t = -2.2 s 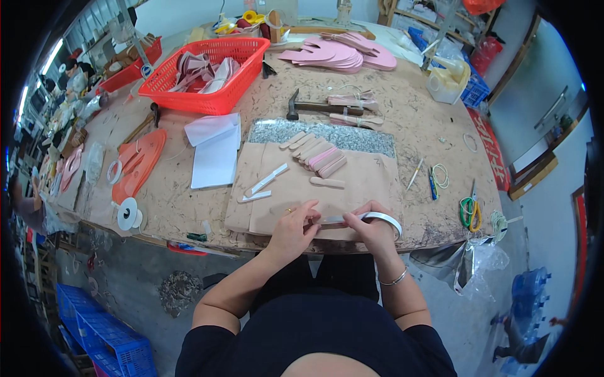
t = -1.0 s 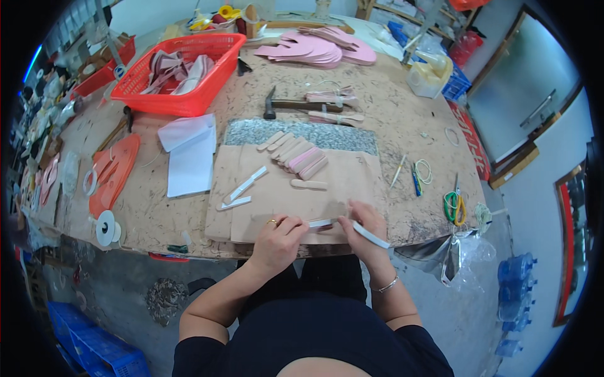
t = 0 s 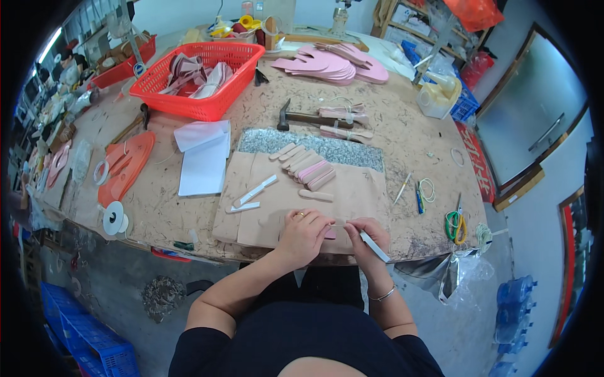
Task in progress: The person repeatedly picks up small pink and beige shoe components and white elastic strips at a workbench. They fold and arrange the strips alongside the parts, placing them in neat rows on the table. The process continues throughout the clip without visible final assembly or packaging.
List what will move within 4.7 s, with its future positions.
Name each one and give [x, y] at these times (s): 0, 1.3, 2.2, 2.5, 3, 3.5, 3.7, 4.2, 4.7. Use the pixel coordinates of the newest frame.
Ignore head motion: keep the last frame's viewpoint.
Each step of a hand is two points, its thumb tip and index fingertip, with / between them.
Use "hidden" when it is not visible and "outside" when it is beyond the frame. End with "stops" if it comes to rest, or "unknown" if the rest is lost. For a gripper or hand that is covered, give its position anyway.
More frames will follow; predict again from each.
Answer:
white tape roll: [375, 247] [357, 241] [333, 208] [340, 221] [352, 247] [365, 247] [360, 239] [359, 231] [365, 245]
small pink and beige strip: [328, 225] [311, 228] [241, 201] [251, 194] stops
small pink and beige strip: hidden hidden hidden [265, 211] [307, 239] [311, 243] [311, 244] [313, 244] [317, 243]
small pink and beige strip: hidden hidden hidden [308, 232] [316, 225] [335, 211] stops
small pink and beige strip: hidden hidden [280, 199] [306, 189] [312, 202] [312, 194] stops
left hand: [327, 229]/[330, 224] [311, 236]/[314, 219] [237, 200]/[239, 189] [263, 217]/[267, 202] [305, 242]/[309, 236] [297, 247]/[298, 239] [297, 249]/[299, 243] [300, 250]/[303, 241] [304, 254]/[307, 242]
right hand: [344, 227]/[349, 224] [316, 229]/[326, 209] [294, 193]/[303, 179] [304, 203]/[316, 186] [327, 233]/[336, 215] [328, 237]/[333, 238] [318, 236]/[323, 235] [317, 239]/[322, 240] [326, 235]/[333, 226]

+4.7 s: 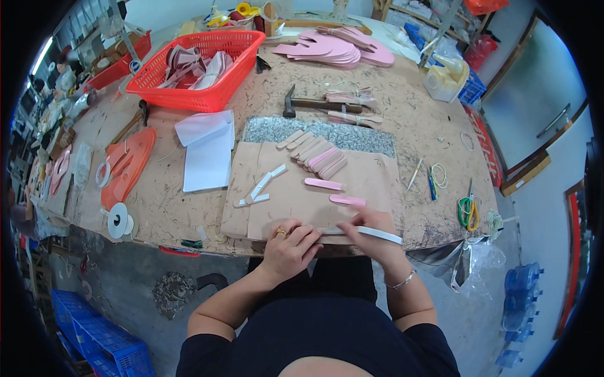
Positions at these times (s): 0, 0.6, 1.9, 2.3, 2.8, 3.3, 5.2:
white tape roll: [379, 235] [381, 245] [371, 247] [356, 238] [342, 216] [398, 218] [384, 244]
small pink and beige strip: [329, 234] [331, 230] [331, 221] [317, 223] [249, 197] [284, 188] [284, 188]
small pink and beige strip: hidden hidden hidden hidden [288, 206] [343, 225] [334, 228]
left hand: [317, 246]/[320, 233] [321, 242]/[320, 229] [325, 230]/[336, 211] [311, 228]/[320, 211] [247, 198]/[255, 194] [334, 235]/[341, 226] [334, 234]/[330, 222]
right hand: [339, 226]/[346, 216] [351, 228]/[360, 219] [332, 227]/[331, 224] [317, 225]/[318, 228] [301, 205]/[303, 210] [359, 207]/[363, 203] [350, 227]/[361, 226]

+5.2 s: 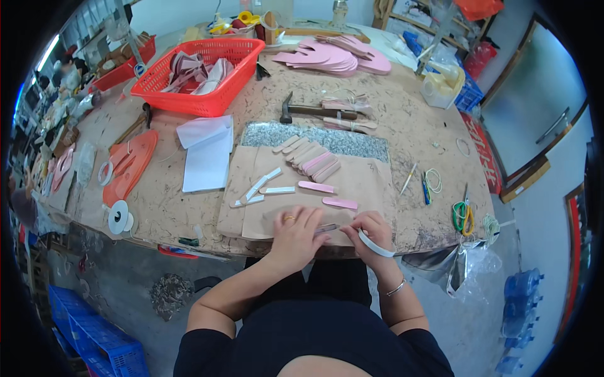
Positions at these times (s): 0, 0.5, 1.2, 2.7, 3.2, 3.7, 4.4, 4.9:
white tape roll: [376, 245] [369, 271] [405, 241] [383, 228] [375, 232] [364, 247] [393, 231] [376, 221]
small pink and beige strip: [327, 229] [295, 219] [251, 203] stops
small pink and beige strip: [340, 203] [340, 203] [347, 213] [327, 232] [328, 228] [319, 228] [256, 179] [256, 179]
small pink and beige strip: [316, 187] [316, 187] [316, 187] [316, 187] [316, 187] [316, 187] [324, 206] [323, 226]
left hand: [326, 235]/[322, 223] [289, 216]/[291, 212] [333, 219]/[334, 212] [318, 261]/[316, 235] [321, 255]/[316, 231] [311, 228]/[318, 224] [313, 208]/[311, 206] [308, 225]/[308, 220]
right hand: [342, 228]/[353, 227] [338, 252]/[345, 251] [379, 221]/[380, 224] [347, 228]/[354, 212] [344, 221]/[350, 214] [334, 235]/[337, 232] [366, 214]/[373, 209] [344, 217]/[350, 203]

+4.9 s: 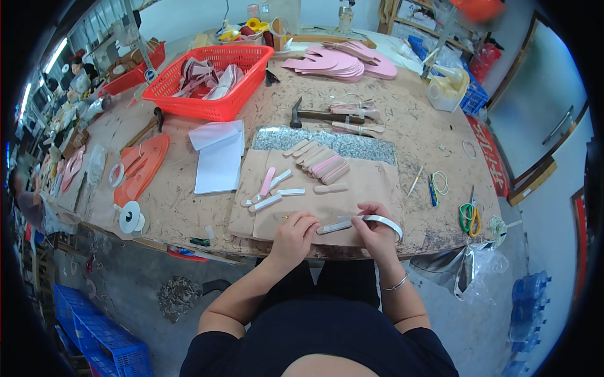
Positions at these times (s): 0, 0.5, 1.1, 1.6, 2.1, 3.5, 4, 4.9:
white tape roll: [384, 223] [392, 221] [390, 221] [395, 220] [377, 229] [382, 240] [381, 243] [361, 238]
small pink and beige strip: [267, 181] [267, 181] [271, 186] [273, 196] stops
small pink and beige strip: [333, 227] [277, 203] stops
small beige strip: [330, 188] [330, 188] [330, 188] [342, 207] [330, 233] [341, 231] [348, 227] [322, 234]
left hand: [318, 227]/[318, 222] [272, 209]/[275, 200] [271, 184]/[277, 182] [329, 211]/[331, 203] [323, 249]/[323, 241] [326, 252]/[329, 235] [343, 228]/[345, 225] [315, 246]/[315, 233]
right hand: [353, 219]/[359, 206] [365, 214]/[372, 203] [363, 215]/[370, 204] [369, 213]/[376, 202] [340, 232]/[347, 222] [357, 226]/[365, 226] [352, 231]/[357, 226] [331, 229]/[334, 229]

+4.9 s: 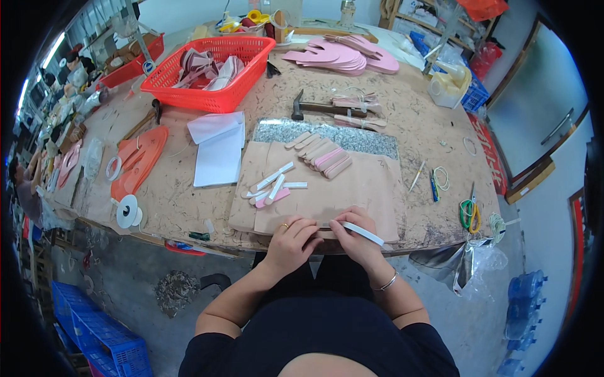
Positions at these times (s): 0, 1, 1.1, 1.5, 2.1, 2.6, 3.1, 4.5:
white tape roll: [363, 233] [356, 250] [377, 238] [388, 226] [389, 236] [386, 246] [402, 227] [378, 206]
small beige strip: [324, 228] [327, 227] [330, 227] [336, 224] [343, 215] [272, 178] stops
left hand: [317, 240]/[316, 227] [315, 243]/[319, 226] [315, 243]/[319, 225] [314, 242]/[317, 226] [338, 224]/[339, 217] [285, 183]/[283, 174] [334, 189]/[333, 186] [326, 245]/[329, 230]
right hand: [333, 223]/[336, 223] [334, 229]/[342, 213] [348, 219]/[361, 201] [356, 219]/[364, 209] [354, 220]/[364, 216] [361, 226]/[366, 226] [382, 203]/[388, 202] [342, 218]/[347, 207]

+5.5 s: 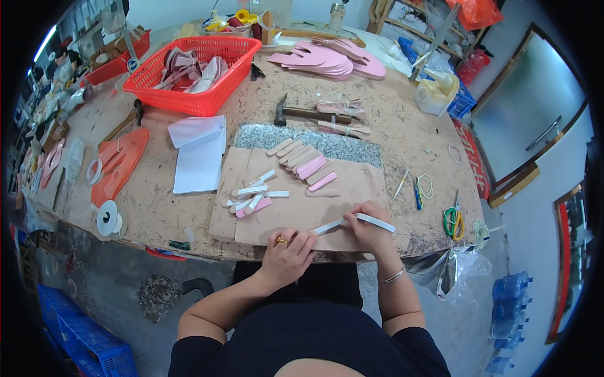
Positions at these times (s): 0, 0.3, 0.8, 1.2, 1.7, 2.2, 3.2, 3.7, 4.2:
white tape roll: [376, 222] [370, 228] [369, 242] [384, 259] [352, 233] [347, 230] [361, 235] [358, 250] [359, 270]
small beige strip: [327, 228] [326, 228] [328, 227] [318, 230] [306, 233] [306, 234] [317, 229] [313, 235] hidden
left hand: [311, 253]/[313, 235] [313, 252]/[314, 234] [323, 228]/[326, 224] [322, 229]/[323, 218] [299, 248]/[298, 236] [300, 250]/[300, 236] [302, 250]/[302, 232] [312, 235]/[311, 234] [250, 189]/[249, 186]
right hand: [345, 217]/[353, 218] [344, 216]/[350, 215] [337, 232]/[341, 229] [356, 242]/[359, 240] [317, 229]/[322, 231] [311, 230]/[318, 231] [335, 220]/[343, 217] [332, 230]/[338, 219] [333, 251]/[331, 252]

